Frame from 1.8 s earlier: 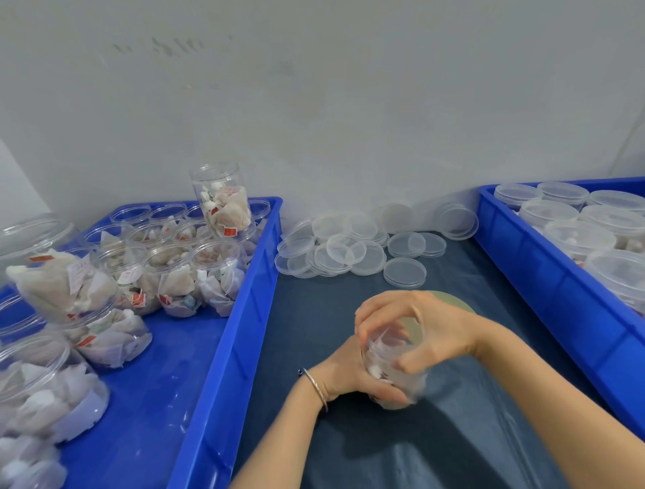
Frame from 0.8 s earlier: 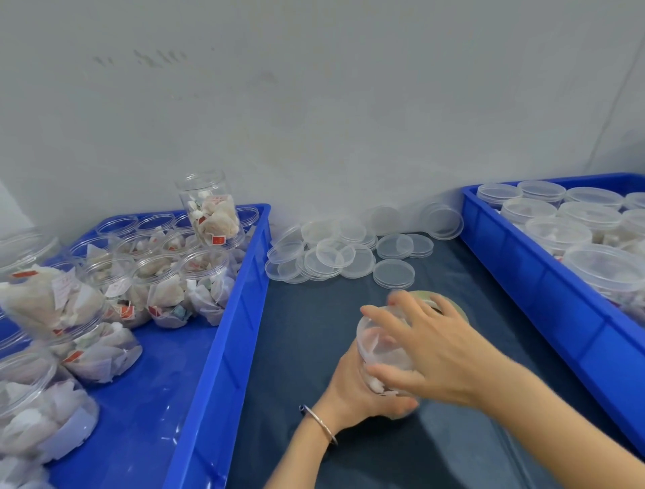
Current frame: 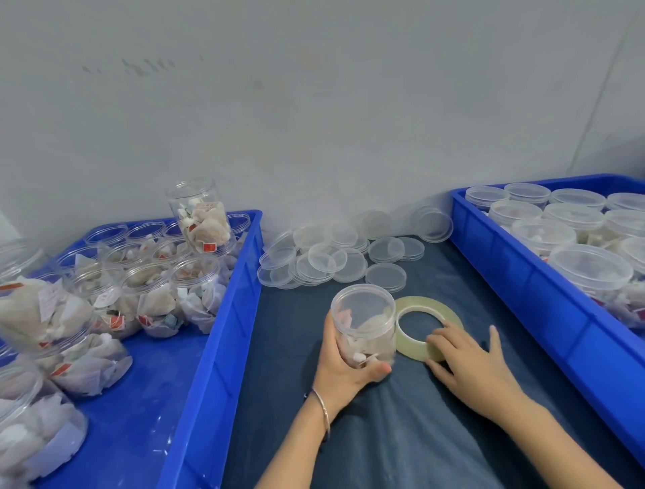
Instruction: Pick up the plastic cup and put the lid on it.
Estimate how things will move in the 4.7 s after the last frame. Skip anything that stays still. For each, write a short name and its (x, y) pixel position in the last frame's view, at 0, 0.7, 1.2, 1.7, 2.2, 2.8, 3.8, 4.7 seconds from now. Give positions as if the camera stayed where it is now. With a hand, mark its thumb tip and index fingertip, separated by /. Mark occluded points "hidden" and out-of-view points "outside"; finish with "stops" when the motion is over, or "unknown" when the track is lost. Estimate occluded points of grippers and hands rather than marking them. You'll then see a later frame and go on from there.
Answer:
yellowish roll of clear tape: (424, 328) (452, 391) (454, 394) (458, 385) (490, 361) (461, 312) (454, 322) (442, 354)
left hand: (389, 367)/(351, 307) (426, 356)/(421, 315) (405, 360)/(408, 364) (447, 394)/(419, 388) (399, 356)/(380, 365) (343, 342)/(342, 348) (347, 331)/(337, 297) (389, 353)/(364, 308)
right hand: (424, 361)/(425, 339) (429, 413)/(445, 401) (429, 422)/(435, 415) (443, 408)/(454, 385) (472, 393)/(457, 310) (406, 333)/(395, 309) (397, 337)/(393, 315) (454, 373)/(464, 385)

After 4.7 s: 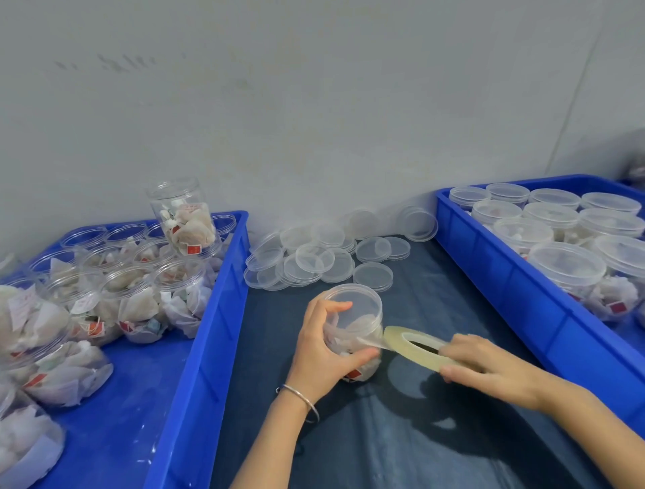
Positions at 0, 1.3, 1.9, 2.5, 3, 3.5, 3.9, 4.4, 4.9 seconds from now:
clear plastic cup with tea bags: (354, 341) (354, 357) (362, 359) (360, 365) (360, 364) (344, 356) (339, 353) stops
round translucent plastic lid: (352, 309) (353, 322) (358, 321) (355, 327) (357, 328) (339, 316) stops
yellowish roll of clear tape: (428, 352) (393, 278) (438, 311) (467, 285) (417, 275) (400, 288) (409, 288) (407, 282) (412, 290)
left hand: (377, 352)/(352, 308) (364, 379)/(339, 303) (400, 342)/(340, 283) (371, 360)/(364, 297) (365, 361)/(373, 296) (366, 363)/(370, 309) (373, 319)/(362, 296) (375, 310)/(364, 299) (373, 315)/(364, 297)
right hand: (440, 370)/(450, 382) (385, 301)/(406, 300) (411, 350)/(432, 329) (449, 313)/(486, 311) (387, 296)/(420, 298) (384, 307)/(411, 313) (394, 307)/(417, 312) (379, 308)/(411, 309) (380, 314)/(419, 322)

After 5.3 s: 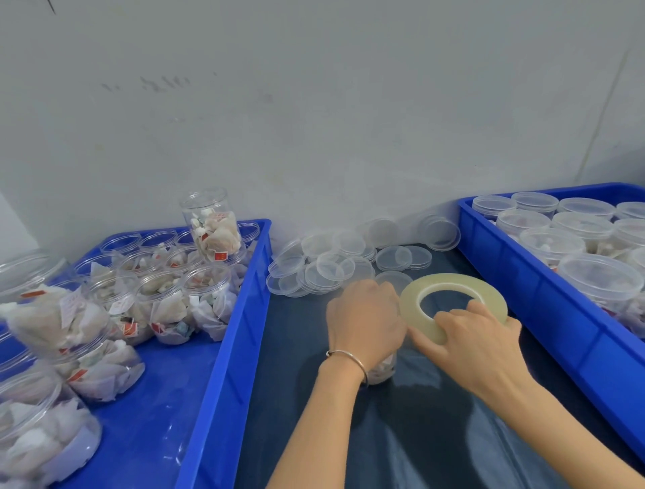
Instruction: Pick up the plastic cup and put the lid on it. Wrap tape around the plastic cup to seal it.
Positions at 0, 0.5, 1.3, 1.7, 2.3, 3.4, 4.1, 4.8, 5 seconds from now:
clear plastic cup with tea bags: (372, 345) (372, 329) (484, 286) outside outside hidden hidden hidden hidden
round translucent plastic lid: (367, 307) (369, 292) (479, 269) (636, 240) outside hidden hidden hidden hidden
yellowish roll of clear tape: (453, 310) (473, 350) (435, 353) stops
clear plastic cup with tea bags: (212, 302) (212, 302) (212, 302) (212, 302) (212, 302) (212, 302) (213, 313) (336, 298) (367, 339)
left hand: (398, 315)/(394, 299) (394, 291)/(388, 285) (534, 285)/(511, 248) outside unknown
right hand: (407, 319)/(452, 346) (428, 368)/(478, 397) (470, 315)/(517, 247) (613, 302)/outside outside (237, 349)/(234, 306) (203, 365)/(203, 332) (312, 329)/(353, 263) (348, 352)/(370, 303)

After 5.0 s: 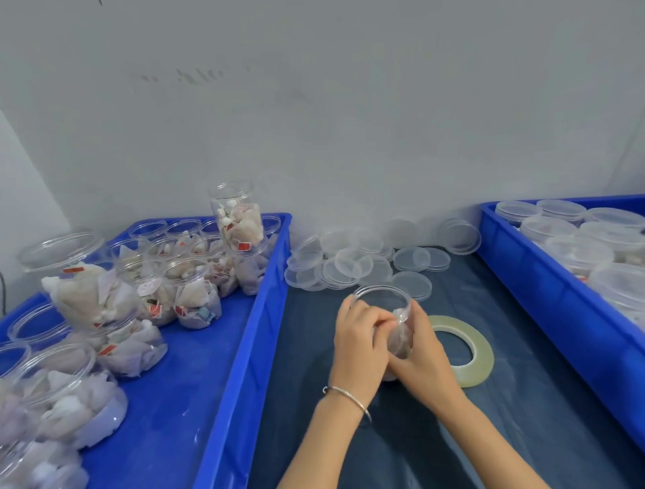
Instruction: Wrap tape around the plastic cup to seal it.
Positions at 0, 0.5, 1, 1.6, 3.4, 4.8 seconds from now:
clear plastic cup with tea bags: (386, 335) (385, 343) (384, 344) (385, 345) (394, 359) (398, 356)
round translucent plastic lid: (411, 285) (411, 285) (414, 295) (415, 302) (392, 327) (393, 328)
left hand: (385, 320)/(390, 325) (407, 345)/(379, 327) (402, 350)/(371, 328) (405, 355)/(375, 319) (417, 362)/(398, 318) (421, 371)/(387, 324)
right hand: (367, 346)/(390, 300) (417, 311)/(412, 279) (401, 319)/(413, 302) (399, 305)/(418, 280) (369, 348)/(355, 301) (408, 299)/(396, 277)

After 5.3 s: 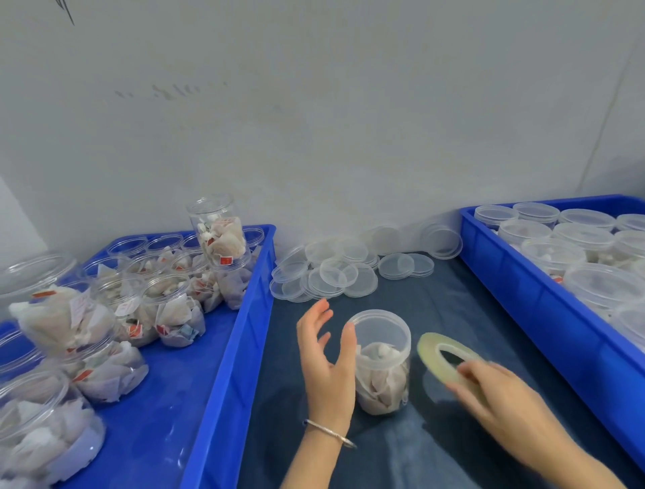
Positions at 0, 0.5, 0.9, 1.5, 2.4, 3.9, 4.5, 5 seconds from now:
yellowish roll of clear tape: (459, 365) (475, 374) (478, 375) (480, 390) (493, 413) (472, 344) (469, 349) (469, 349)
left hand: (353, 322)/(337, 298) (460, 348)/(438, 308) (443, 347)/(443, 318) (435, 348)/(436, 343) (433, 373)/(436, 376) (353, 376)/(347, 381) (355, 369)/(348, 374) (361, 361)/(350, 340)
right hand: (446, 370)/(456, 383) (451, 383)/(478, 400) (457, 367)/(480, 398) (469, 408)/(473, 402) (483, 441)/(481, 436) (412, 362)/(403, 337) stops

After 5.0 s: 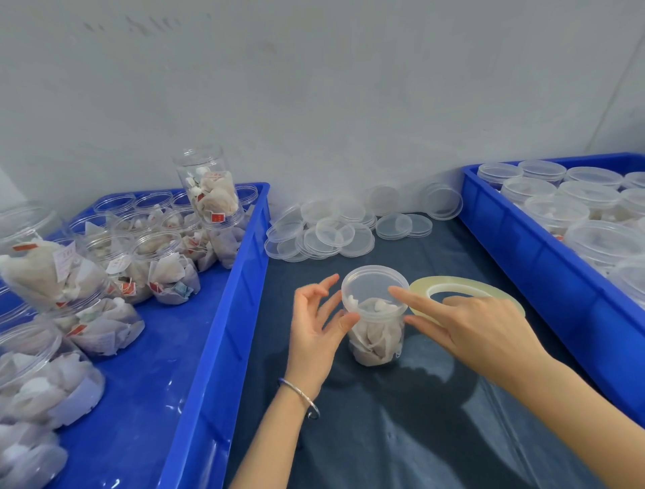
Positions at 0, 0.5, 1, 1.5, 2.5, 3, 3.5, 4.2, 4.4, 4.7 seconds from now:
yellowish roll of clear tape: (466, 302) (451, 311) (474, 317) (439, 239) (429, 282) (476, 310) (425, 261) (432, 264) (437, 264) (443, 278)
clear plastic cup with tea bags: (376, 324) (378, 322) (374, 321) (371, 322) (362, 323) (371, 340) (372, 346) (374, 330) (374, 330) (369, 323)
round translucent plastic lid: (375, 291) (376, 290) (373, 290) (371, 291) (360, 294) (369, 309) (371, 314) (373, 300) (373, 300) (370, 289)
left hand: (357, 316)/(345, 295) (404, 338)/(373, 291) (395, 335)/(370, 289) (385, 338)/(363, 293) (409, 341)/(353, 287) (383, 358)/(362, 302) (379, 365)/(369, 306) (361, 342)/(351, 281) (414, 338)/(355, 263) (389, 322)/(370, 260)
right hand: (410, 318)/(399, 297) (411, 323)/(394, 269) (487, 318)/(516, 334) (415, 253)/(446, 265) (408, 301)/(437, 301) (488, 329)/(509, 326) (416, 282)/(436, 279) (421, 294)/(427, 289) (423, 300)/(432, 291) (427, 293)/(434, 291)

